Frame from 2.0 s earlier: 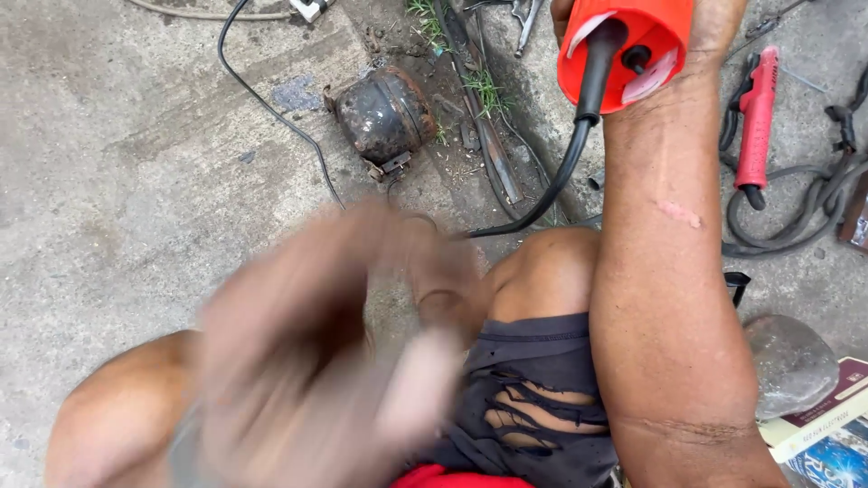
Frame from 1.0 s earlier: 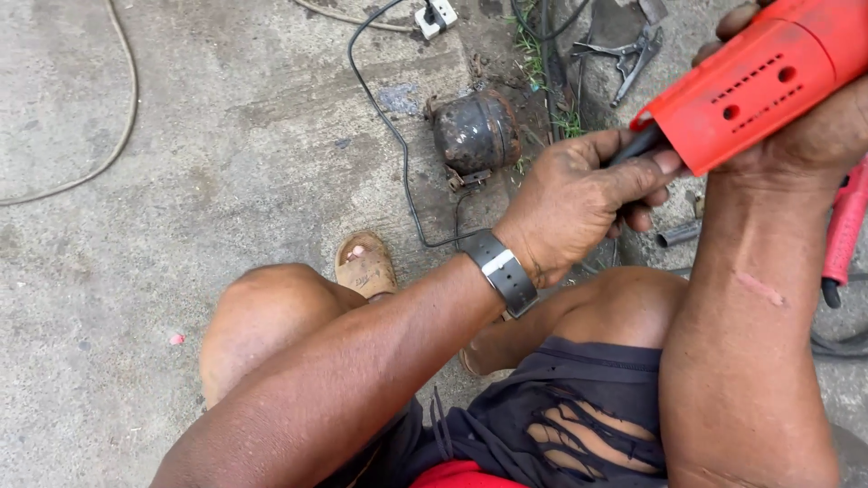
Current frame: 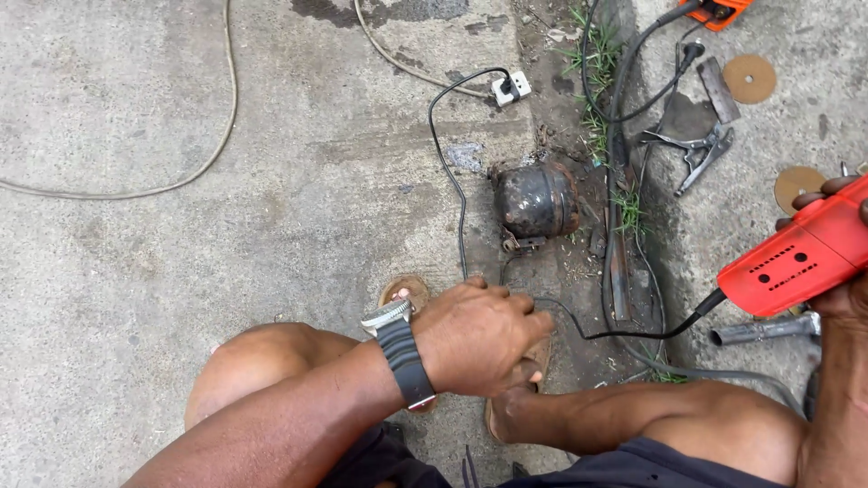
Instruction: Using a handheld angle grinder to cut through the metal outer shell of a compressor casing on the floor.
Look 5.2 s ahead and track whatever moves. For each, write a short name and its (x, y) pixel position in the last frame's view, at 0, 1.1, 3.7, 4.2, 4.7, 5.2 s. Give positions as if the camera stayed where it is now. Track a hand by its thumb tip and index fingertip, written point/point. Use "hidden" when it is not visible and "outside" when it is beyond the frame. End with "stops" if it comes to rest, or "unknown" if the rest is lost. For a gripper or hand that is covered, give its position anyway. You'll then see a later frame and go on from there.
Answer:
red angle grinder: (821, 248) outside hidden hidden (788, 325) outside
black power plug: (506, 85) (506, 85) (492, 106) (498, 103) (505, 99) (514, 95)
left hand: (534, 366)/(524, 335) (538, 387)/(536, 349) (486, 118)/(483, 114) (485, 124)/(480, 124) (512, 100)/(512, 98) (846, 300)/(822, 307)
right hand: (863, 211)/(834, 188) outside unknown

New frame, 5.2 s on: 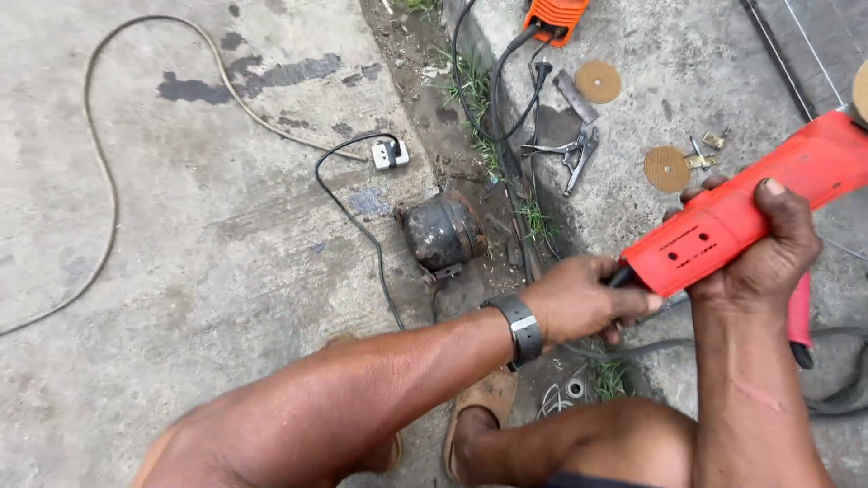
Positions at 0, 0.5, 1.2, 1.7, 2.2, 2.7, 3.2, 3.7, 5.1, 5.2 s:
red angle grinder: (753, 203) (693, 193) (678, 196) (724, 211) (664, 207) (626, 211) (623, 207) (609, 200) (489, 282) (490, 283)
rusty black compressor casing: (442, 232) (442, 232) (442, 232) (442, 232) (442, 232) (442, 232) (442, 232) (442, 232) (383, 249) (384, 250)
left hand: (652, 307)/(643, 305) (581, 299)/(586, 289) (579, 295)/(586, 284) (526, 339)/(534, 316) (492, 325)/(496, 303) (412, 260)/(413, 248) (443, 357)/(437, 321) (570, 301)/(550, 271) (358, 228)/(321, 232) (367, 227)/(330, 227)
right hand: (772, 194)/(748, 174) (715, 170)/(677, 152) (690, 179)/(659, 155) (736, 209)/(699, 175) (691, 184)/(673, 161) (660, 180)/(649, 171) (651, 171)/(642, 164) (642, 160)/(621, 146) (475, 310)/(494, 269) (475, 308)/(494, 267)

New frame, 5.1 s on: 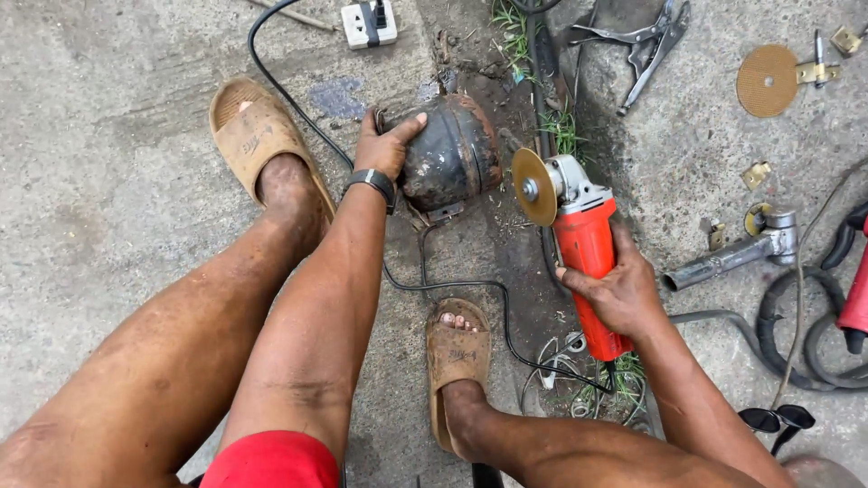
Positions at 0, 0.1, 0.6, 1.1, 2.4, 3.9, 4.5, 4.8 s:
red angle grinder: (583, 247) (582, 247) (575, 246) (565, 241) (564, 227) (563, 218) (567, 228) (564, 219)
left hand: (424, 117)/(374, 107) (439, 121)/(388, 104) (451, 136)/(399, 106) (450, 136)/(397, 108) (447, 147)/(393, 109) (447, 154)/(396, 115) (449, 153)/(398, 115) (450, 142)/(398, 115)
right hand: (555, 278)/(593, 230) (555, 275)/(592, 227) (553, 271)/(585, 224) (545, 264)/(574, 218) (552, 255)/(573, 205) (551, 248)/(570, 201) (556, 258)/(571, 211) (546, 248)/(570, 200)

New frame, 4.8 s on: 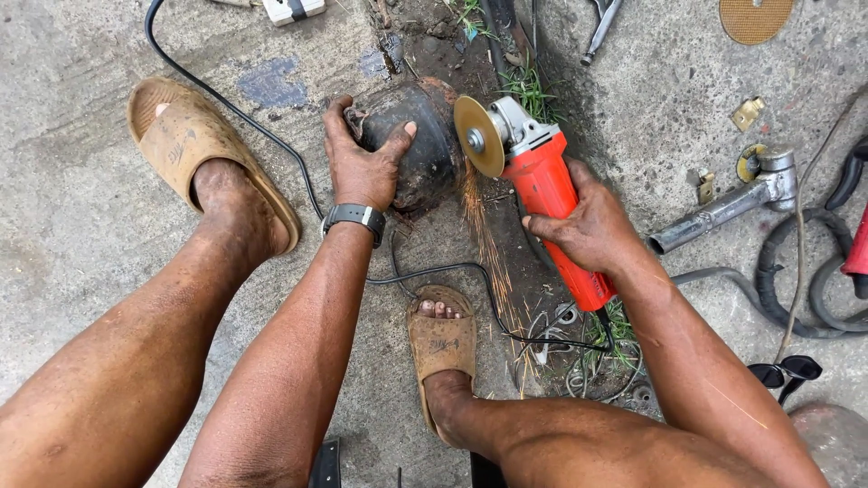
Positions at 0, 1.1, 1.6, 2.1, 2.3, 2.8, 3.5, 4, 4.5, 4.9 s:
red angle grinder: (545, 192) (548, 201) (551, 211) (556, 221) (552, 223) (547, 219) (547, 206) (545, 199) stops
right hand: (526, 226)/(551, 170) (531, 238)/(553, 187) (530, 246)/(555, 194) (542, 241)/(573, 197) (537, 241)/(564, 200) (525, 239)/(552, 194) (529, 229)/(557, 181) (526, 220)/(555, 175) stops

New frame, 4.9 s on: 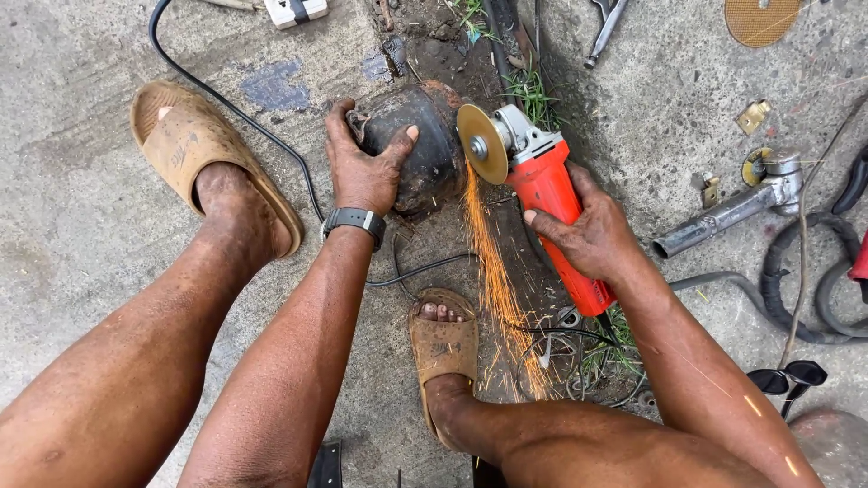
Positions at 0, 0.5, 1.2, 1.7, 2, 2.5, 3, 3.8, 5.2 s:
red angle grinder: (545, 197) (547, 202) (543, 222) (546, 203) (545, 186) (541, 174) (549, 190) (546, 188) (538, 177)
right hand: (525, 219)/(553, 174) (527, 228)/(556, 179) (524, 242)/(548, 198) (528, 224)/(554, 183) (528, 208)/(555, 165) (522, 196)/(548, 154) (530, 213)/(554, 172) (527, 213)/(553, 172) (520, 201)/(546, 158)

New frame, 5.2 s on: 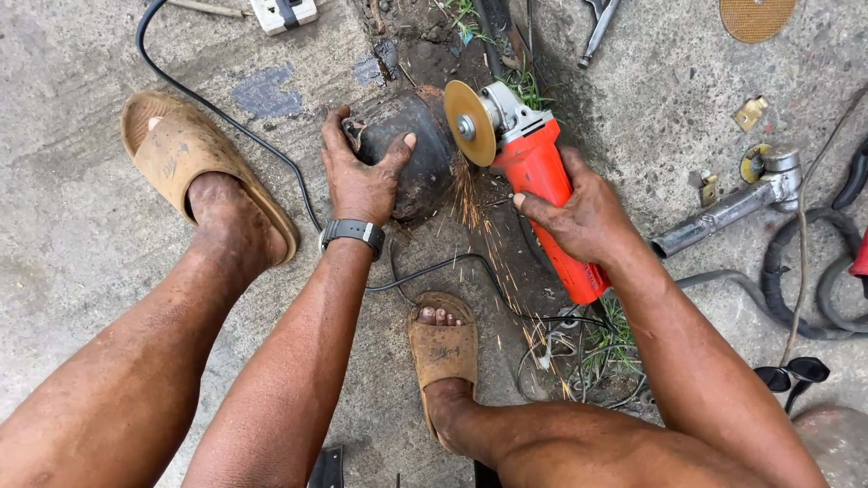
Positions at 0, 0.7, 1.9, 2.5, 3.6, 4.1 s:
red angle grinder: (536, 179) (538, 188) (586, 220) (595, 221) (549, 254) (547, 257)
rusty black compressor casing: (406, 153) (406, 153) (413, 150) (440, 189) (417, 169) (416, 171)
left hand: (409, 129)/(348, 103) (410, 129)/(348, 103) (347, 96)/(315, 91) (403, 175)/(340, 123) (364, 146)/(336, 127) (363, 147)/(334, 127)
right hand: (518, 203)/(544, 159) (522, 217)/(545, 173) (568, 251)/(593, 212) (574, 243)/(603, 195) (536, 284)/(562, 234) (532, 284)/(557, 234)

